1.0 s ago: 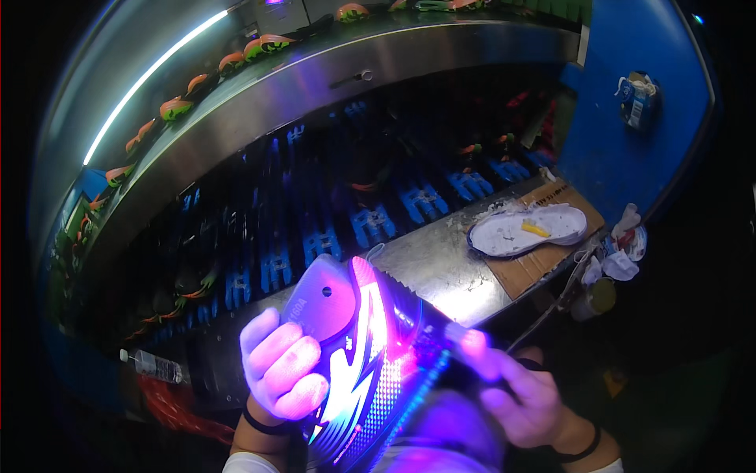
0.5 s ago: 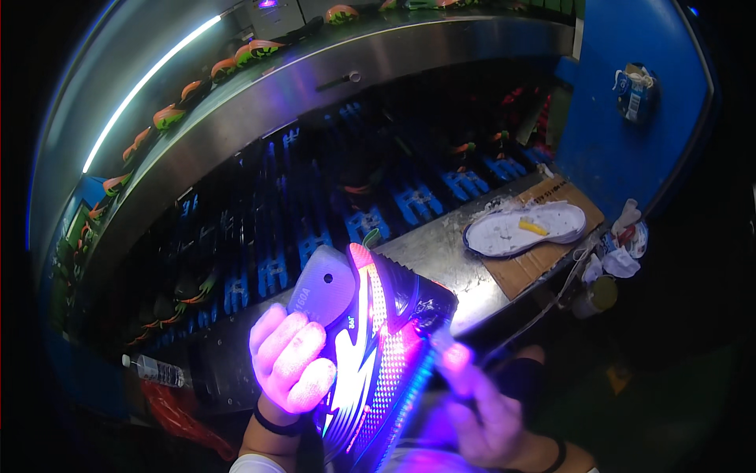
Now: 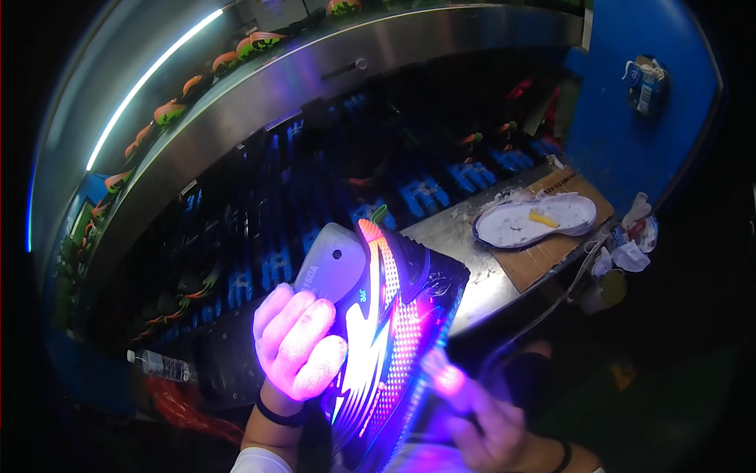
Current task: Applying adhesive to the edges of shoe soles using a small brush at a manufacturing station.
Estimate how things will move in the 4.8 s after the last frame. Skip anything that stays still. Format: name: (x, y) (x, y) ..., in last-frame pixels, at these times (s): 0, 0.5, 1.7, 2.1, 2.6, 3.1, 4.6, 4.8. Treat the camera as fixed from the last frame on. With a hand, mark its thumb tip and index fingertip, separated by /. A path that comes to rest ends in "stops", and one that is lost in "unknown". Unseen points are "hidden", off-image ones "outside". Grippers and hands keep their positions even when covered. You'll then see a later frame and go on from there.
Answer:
black patterned shoe on a last: (384, 337) (388, 331) (401, 334) (415, 340) (419, 365) (404, 351) (371, 340) (374, 342)
small adhesive brush: (443, 374) (449, 379) (455, 410) (468, 414) (469, 394) (448, 362) (437, 408) (431, 397)
left hand: (350, 335)/(339, 341) (350, 315)/(354, 311) (363, 292)/(360, 260) (359, 321)/(368, 281) (362, 391)/(363, 359) (356, 419)/(381, 381) (330, 388)/(374, 327) (332, 384)/(373, 325)
right hand: (450, 428)/(458, 376) (462, 419)/(456, 363) (456, 454)/(443, 400) (472, 467)/(460, 407) (491, 411)/(492, 378) (469, 386)/(462, 341) (466, 419)/(444, 387) (464, 410)/(440, 378)

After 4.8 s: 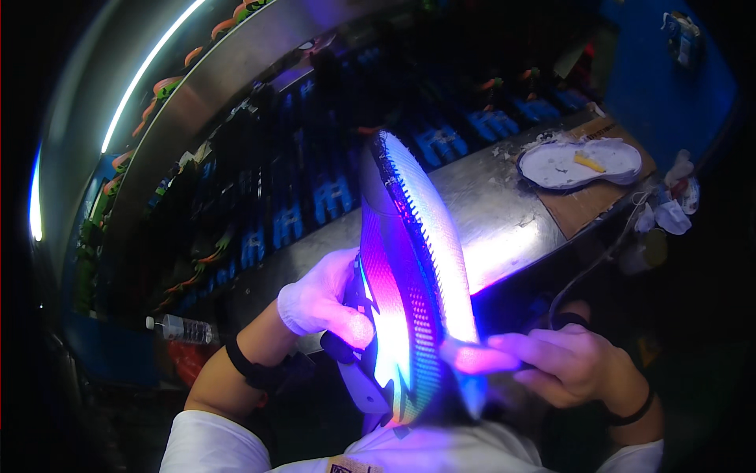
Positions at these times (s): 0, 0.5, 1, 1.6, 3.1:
black patterned shoe on a last: (413, 290) (407, 318) (412, 370) (421, 392) (229, 228)
small adhesive brush: (480, 358) (516, 371) (549, 380) (549, 376) (543, 193)
left hand: (363, 343)/(412, 270) (365, 330)/(404, 297) (368, 342)/(427, 340) (458, 380)/(461, 360) (247, 199)/(239, 202)
right hand: (515, 374)/(494, 335) (530, 377)/(561, 348) (552, 370)/(592, 329) (557, 348)/(590, 314) (531, 208)/(536, 208)

